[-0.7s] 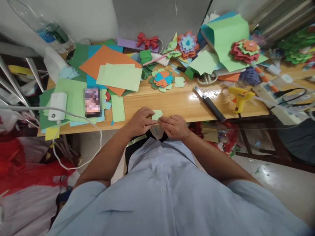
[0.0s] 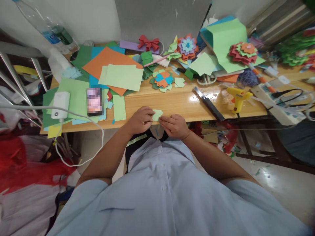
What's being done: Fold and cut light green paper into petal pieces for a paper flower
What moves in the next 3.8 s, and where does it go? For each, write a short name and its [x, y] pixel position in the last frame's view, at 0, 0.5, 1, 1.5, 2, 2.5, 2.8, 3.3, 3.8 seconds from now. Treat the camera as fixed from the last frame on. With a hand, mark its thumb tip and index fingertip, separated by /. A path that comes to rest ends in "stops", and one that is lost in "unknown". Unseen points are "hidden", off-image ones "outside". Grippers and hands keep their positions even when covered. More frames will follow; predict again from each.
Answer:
left hand: [151, 122]/[153, 124] [155, 123]/[157, 123] [156, 125]/[159, 123] [156, 125]/[158, 123] [152, 120]/[152, 122] [157, 125]/[159, 118] [153, 126]/[157, 120] [138, 116]/[140, 111] [95, 104]/[96, 102]

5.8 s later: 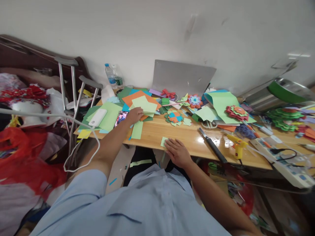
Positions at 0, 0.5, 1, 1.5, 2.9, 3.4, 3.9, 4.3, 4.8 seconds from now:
left hand: [142, 113]/[144, 113] [154, 133]/[158, 130] [159, 144]/[163, 139] [165, 152]/[168, 144] [164, 152]/[168, 147] [167, 149]/[170, 146] [167, 144]/[171, 143] [167, 146]/[170, 144] [166, 148]/[170, 146]
right hand: [167, 151]/[162, 145] [167, 151]/[163, 145] [169, 151]/[166, 141] [169, 153]/[166, 144] [170, 153]/[168, 144] [172, 148]/[169, 145] [172, 149]/[169, 145] [172, 149]/[170, 146] [173, 143]/[174, 146]

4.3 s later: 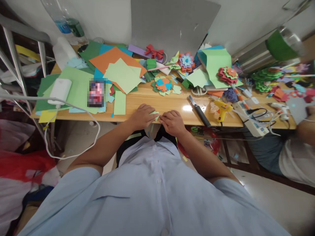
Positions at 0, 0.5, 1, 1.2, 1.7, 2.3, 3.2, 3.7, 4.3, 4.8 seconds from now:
left hand: [155, 119]/[158, 116] [154, 121]/[158, 118] [155, 121]/[157, 120] [155, 121]/[155, 120] [154, 121]/[156, 120] [155, 121]/[157, 119] [153, 119]/[159, 116] [152, 117]/[158, 112] [149, 114]/[155, 111] [149, 114]/[154, 108]
right hand: [161, 121]/[158, 118] [161, 115]/[162, 118] [159, 116]/[162, 118] [159, 117]/[161, 118] [159, 116]/[161, 120] [163, 115]/[165, 119] [159, 119]/[160, 122] [162, 126]/[161, 125] [161, 126]/[160, 119] [180, 128]/[179, 124]

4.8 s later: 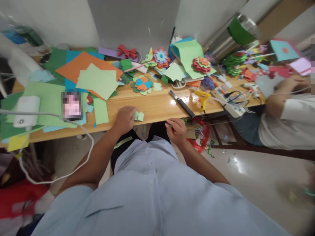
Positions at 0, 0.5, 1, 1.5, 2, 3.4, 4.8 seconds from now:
small folded light green paper piece: [139, 116] [138, 117] [140, 118] [144, 116] [146, 118] [148, 119] [148, 122]
yellow hot glue gun: [202, 97] [202, 97] [202, 97] [202, 97] [202, 97] [183, 118] [159, 121]
left hand: [133, 117]/[137, 110] [135, 119]/[137, 111] [138, 120]/[138, 112] [142, 116]/[142, 106] [143, 117]/[145, 110] [144, 116]/[146, 111] [145, 119]/[148, 112]
right hand: [166, 126]/[164, 122] [139, 125]/[141, 113] [147, 116]/[144, 111] [151, 114]/[152, 108] [162, 118]/[162, 113] [174, 124]/[174, 122] [154, 125]/[159, 128]

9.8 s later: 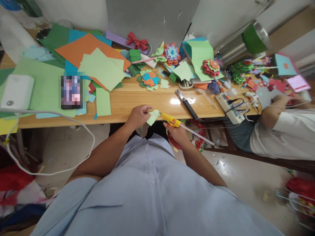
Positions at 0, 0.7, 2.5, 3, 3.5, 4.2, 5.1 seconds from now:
yellow hot glue gun: [171, 120] [170, 119] hidden hidden [206, 99] [207, 102] [207, 102]

